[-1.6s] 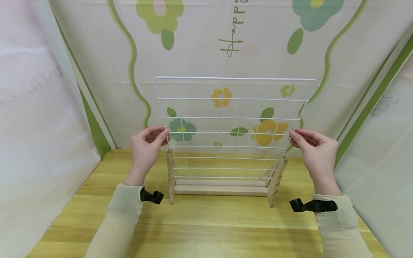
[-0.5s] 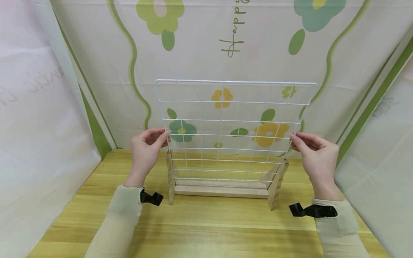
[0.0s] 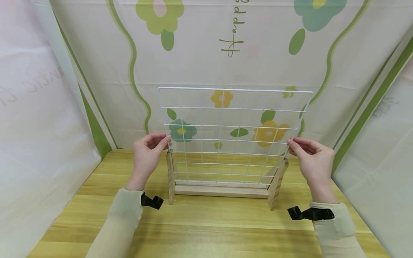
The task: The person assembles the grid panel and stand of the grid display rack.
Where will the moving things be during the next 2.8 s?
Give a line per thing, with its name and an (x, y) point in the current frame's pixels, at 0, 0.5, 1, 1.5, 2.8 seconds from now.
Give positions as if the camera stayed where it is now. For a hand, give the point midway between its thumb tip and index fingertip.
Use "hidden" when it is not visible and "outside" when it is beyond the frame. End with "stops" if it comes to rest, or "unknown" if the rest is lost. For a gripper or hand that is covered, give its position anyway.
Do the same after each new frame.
right hand: (293, 141) (291, 144) (290, 146) stops

